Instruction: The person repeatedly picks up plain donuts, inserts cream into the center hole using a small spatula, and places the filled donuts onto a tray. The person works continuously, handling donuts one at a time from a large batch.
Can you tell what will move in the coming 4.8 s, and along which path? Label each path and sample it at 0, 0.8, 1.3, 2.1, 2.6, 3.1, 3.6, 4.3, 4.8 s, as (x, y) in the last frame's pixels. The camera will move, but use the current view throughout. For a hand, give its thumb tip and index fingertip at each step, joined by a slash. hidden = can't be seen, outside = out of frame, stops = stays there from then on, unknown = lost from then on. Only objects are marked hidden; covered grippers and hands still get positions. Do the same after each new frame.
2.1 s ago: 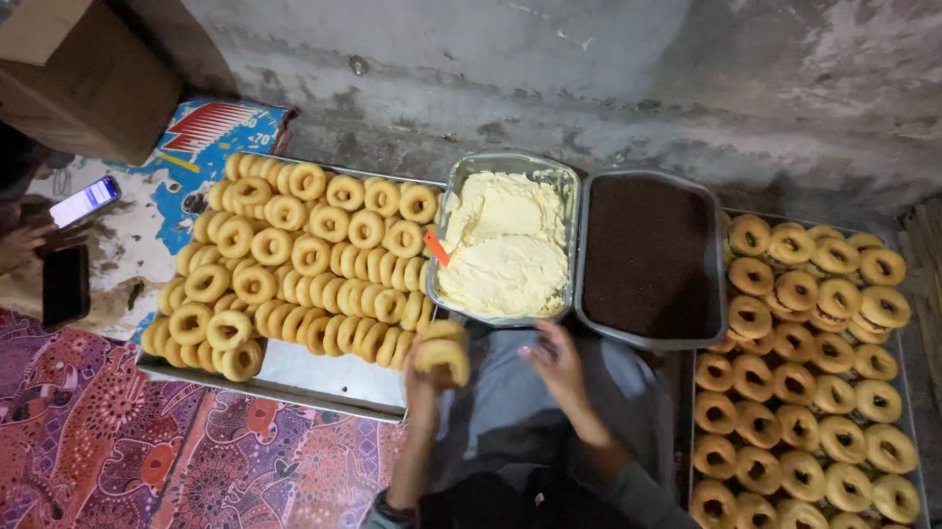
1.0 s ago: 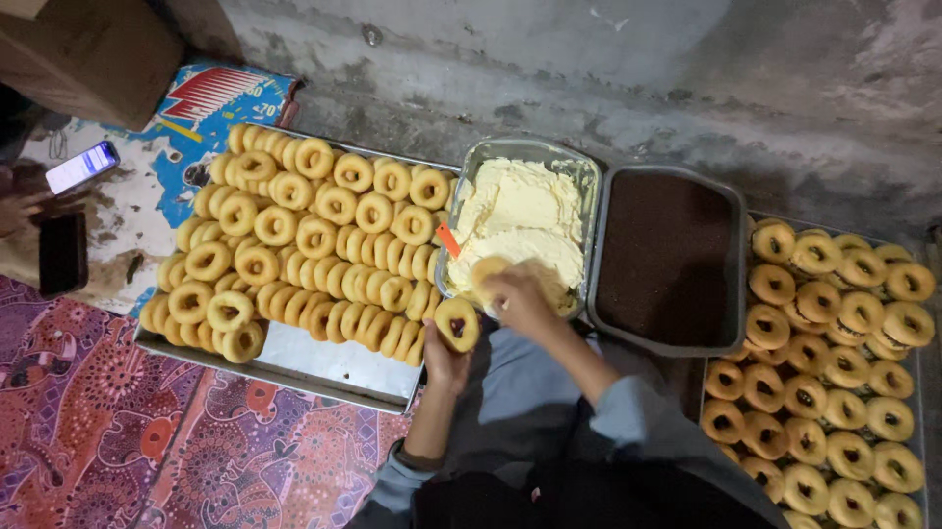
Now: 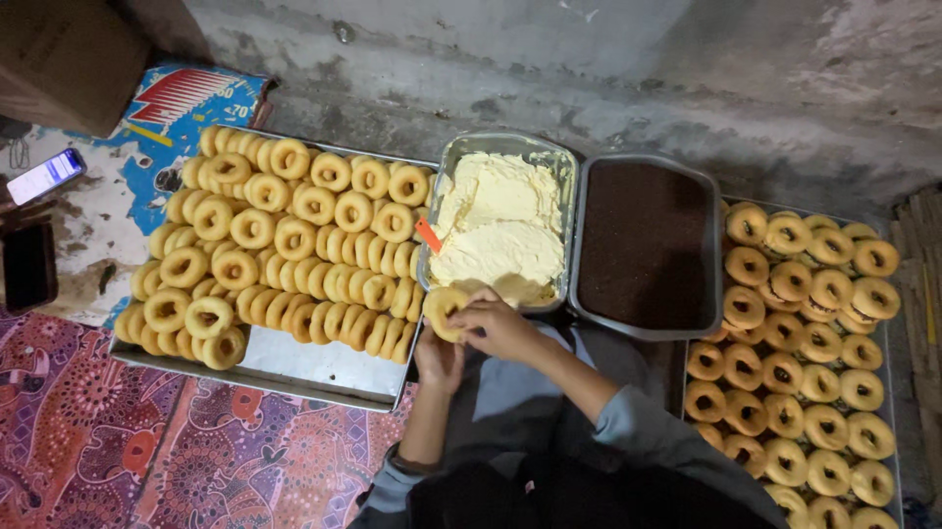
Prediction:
golden ring donut: (443, 317) (443, 315) (493, 307) (619, 255) (645, 271) hidden hidden hidden hidden
golden ring donut: (449, 309) (451, 310) (532, 301) (664, 292) (655, 265) (789, 323) (778, 319) stops
golden ring donut: (390, 339) (390, 339) (390, 339) (390, 339) (390, 339) (390, 339) (390, 339) (499, 341) (445, 322)
golden ring donut: (403, 342) (403, 342) (403, 342) (403, 342) (403, 342) (403, 342) (403, 342) (529, 328) (500, 253)
left hand: (431, 315)/(444, 298) (428, 320)/(445, 304) (476, 306)/(496, 294) (612, 260)/(612, 258) (632, 267)/(645, 264) (445, 317)/(440, 311) (399, 345)/(373, 335) (479, 335)/(479, 328) (411, 311)/(442, 305)
right hand: (467, 334)/(456, 320) (471, 333)/(462, 313) (540, 325)/(536, 308) (690, 299)/(689, 287) (686, 270)/(686, 259) (803, 326)/(795, 325) (763, 320)/(777, 325) (531, 342)/(538, 324) (492, 275)/(485, 267)

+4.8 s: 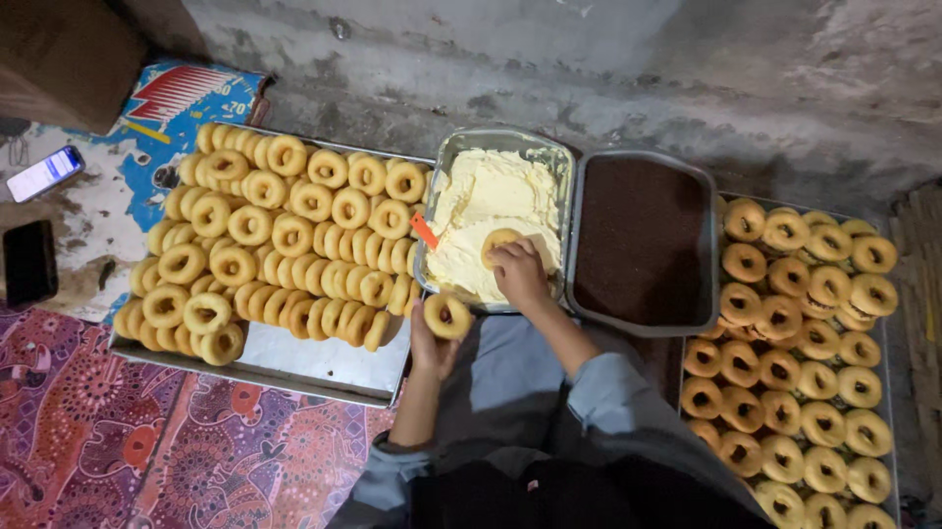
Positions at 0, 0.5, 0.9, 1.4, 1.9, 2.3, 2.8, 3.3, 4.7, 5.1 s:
golden ring donut: (447, 314) (459, 312) (480, 317) (516, 309) (530, 308) (587, 284) (611, 262) (654, 270) hidden hidden
golden ring donut: (502, 247) (496, 270) (490, 302) (540, 286) (559, 286) (649, 287) (656, 277) (662, 262) (821, 321) (821, 321)
golden ring donut: (359, 325) (359, 325) (359, 325) (359, 325) (359, 325) (359, 325) (359, 325) (359, 325) (408, 344) (490, 357)
golden ring donut: (377, 329) (377, 329) (377, 329) (377, 329) (377, 329) (377, 329) (377, 329) (377, 329) (415, 339) (523, 328)
left hand: (414, 303)/(444, 297) (429, 307)/(454, 294) (466, 309)/(484, 298) (498, 308)/(514, 296) (514, 313)/(528, 300) (582, 286)/(587, 284) (598, 262)/(611, 258) (638, 270)/(647, 268) (418, 339)/(394, 343) (473, 354)/(469, 337)
right hand: (495, 268)/(488, 259) (489, 290)/(482, 276) (499, 321)/(495, 298) (530, 307)/(540, 289) (557, 309)/(560, 289) (651, 292)/(654, 281) (683, 281)/(680, 272) (688, 270)/(682, 263) (542, 375)/(539, 348) (523, 347)/(530, 332)

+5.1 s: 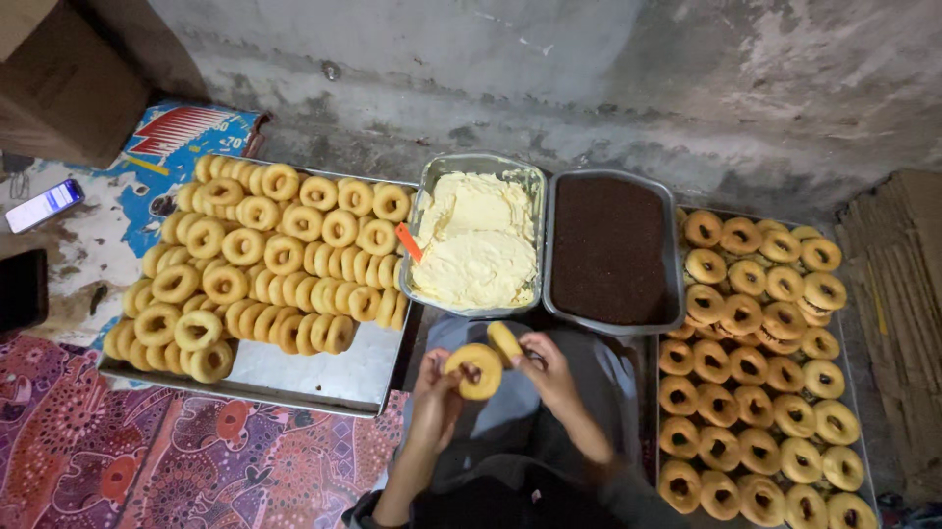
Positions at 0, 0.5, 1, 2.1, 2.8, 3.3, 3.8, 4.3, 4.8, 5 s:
golden ring donut: (474, 370) (434, 341) (440, 337) (442, 332) (445, 332) (483, 329) (586, 280) (587, 282) (635, 287) hidden
golden ring donut: (505, 342) (474, 271) (478, 282) (452, 323) (495, 284) (502, 317) (635, 292) (636, 268) (656, 283) (751, 327)
left hand: (457, 367)/(453, 351) (403, 332)/(433, 327) (412, 329)/(434, 314) (416, 325)/(441, 310) (414, 329)/(439, 314) (461, 321)/(485, 310) (586, 294)/(577, 279) (566, 278)/(585, 275) (613, 283)/(615, 282) (589, 287)/(587, 279)
right hand: (505, 360)/(512, 345) (472, 290)/(465, 276) (474, 303)/(467, 290) (467, 342)/(460, 327) (488, 300)/(483, 289) (510, 339)/(505, 321) (646, 295)/(645, 286) (631, 288)/(635, 274) (665, 293)/(657, 287) (765, 336)/(751, 329)

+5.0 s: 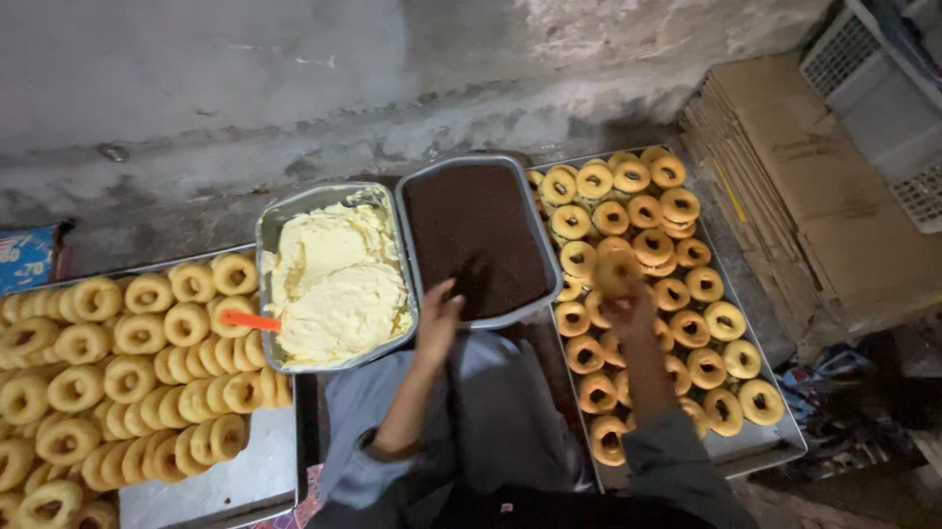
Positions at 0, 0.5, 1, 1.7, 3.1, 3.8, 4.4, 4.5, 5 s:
golden ring donut: (617, 273) (694, 259) (685, 252) stops
golden ring donut: (205, 442) (205, 442) (205, 442) (181, 453) (310, 468) (293, 451) (287, 409) (289, 410) (302, 400)
golden ring donut: (227, 436) (227, 436) (227, 436) (216, 437) (328, 456) (300, 418) (280, 391) (278, 388) (293, 366)
left hand: (454, 293)/(454, 283) (361, 387)/(386, 371) (348, 391)/(375, 376) (225, 426)/(176, 442) (273, 460)/(306, 424) (256, 442)/(273, 422) (253, 414)/(279, 388) (254, 406)/(277, 382) (271, 398)/(288, 379)
right hand: (634, 275)/(623, 270) (698, 252)/(695, 250) (690, 249)/(692, 248) (465, 269)/(465, 262) (328, 484)/(302, 450) (281, 482)/(268, 450) (287, 412)/(275, 402) (285, 404)/(274, 395) (288, 389)/(281, 371)

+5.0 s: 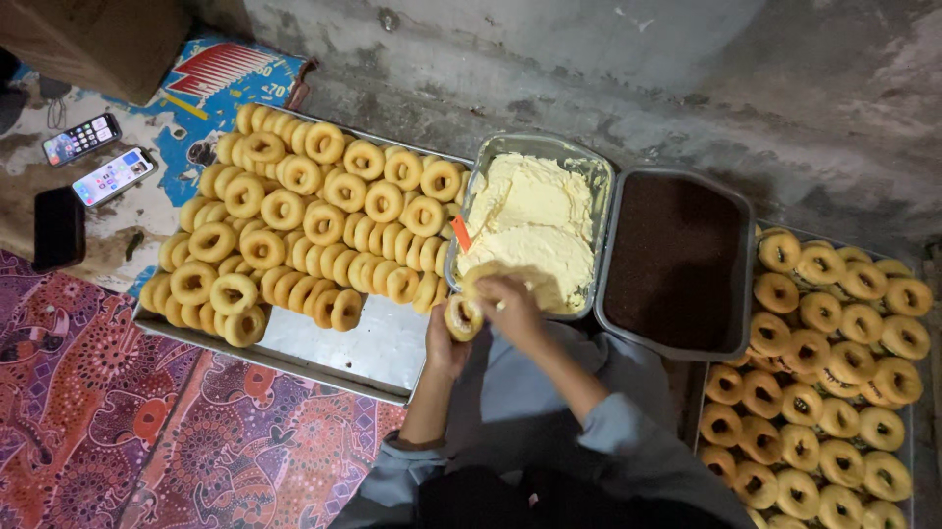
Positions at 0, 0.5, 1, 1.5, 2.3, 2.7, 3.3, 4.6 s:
golden ring donut: (462, 316) (472, 315) (479, 315) (576, 316) (666, 292) (714, 314) hidden hidden
golden ring donut: (484, 285) (499, 280) (515, 293) (587, 306) (697, 295) (712, 310) (759, 374) (761, 382)
golden ring donut: (424, 292) (424, 292) (424, 292) (424, 292) (424, 292) (424, 292) (424, 292) (472, 350)
golden ring donut: (440, 297) (440, 297) (440, 297) (440, 297) (440, 297) (440, 297) (440, 297) (504, 338)
left hand: (443, 300)/(460, 291) (450, 305)/(469, 289) (445, 306)/(470, 293) (545, 311)/(562, 300) (627, 288)/(642, 285) (663, 303)/(672, 305) (470, 327)/(482, 327) (448, 347)/(459, 330)
right hand: (478, 303)/(480, 285) (492, 298)/(494, 282) (506, 309)/(508, 291) (587, 324)/(590, 308) (691, 312)/(701, 298) (727, 321)/(719, 310) (766, 374)/(766, 372) (516, 352)/(517, 338)

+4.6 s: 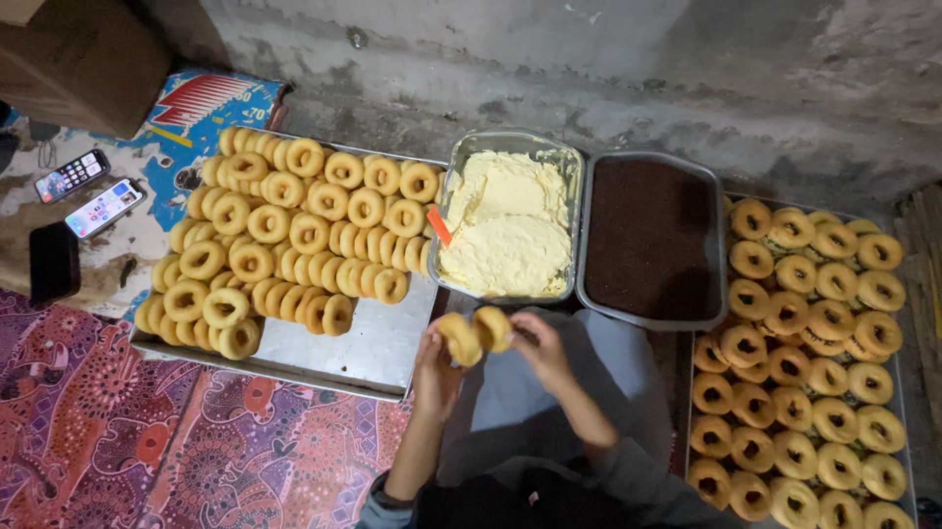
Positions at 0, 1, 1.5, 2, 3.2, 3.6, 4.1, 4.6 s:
golden ring donut: (458, 339) (453, 312) (458, 311) (461, 308) (549, 304) (583, 299) (638, 279) (637, 272)
golden ring donut: (492, 329) (508, 269) (507, 272) (514, 265) (564, 297) (609, 289) (668, 296) (639, 268)
left hand: (433, 338)/(444, 322) (427, 310)/(451, 297) (441, 313)/(455, 298) (435, 308)/(454, 293) (526, 299)/(547, 288) (561, 295)/(574, 286) (629, 283)/(627, 275) (621, 271)/(636, 266)
right hand: (502, 339)/(502, 325) (500, 286)/(497, 272) (501, 290)/(495, 277) (507, 281)/(503, 266) (578, 314)/(584, 289) (618, 299)/(622, 282) (702, 298)/(689, 289) (659, 279)/(671, 260)

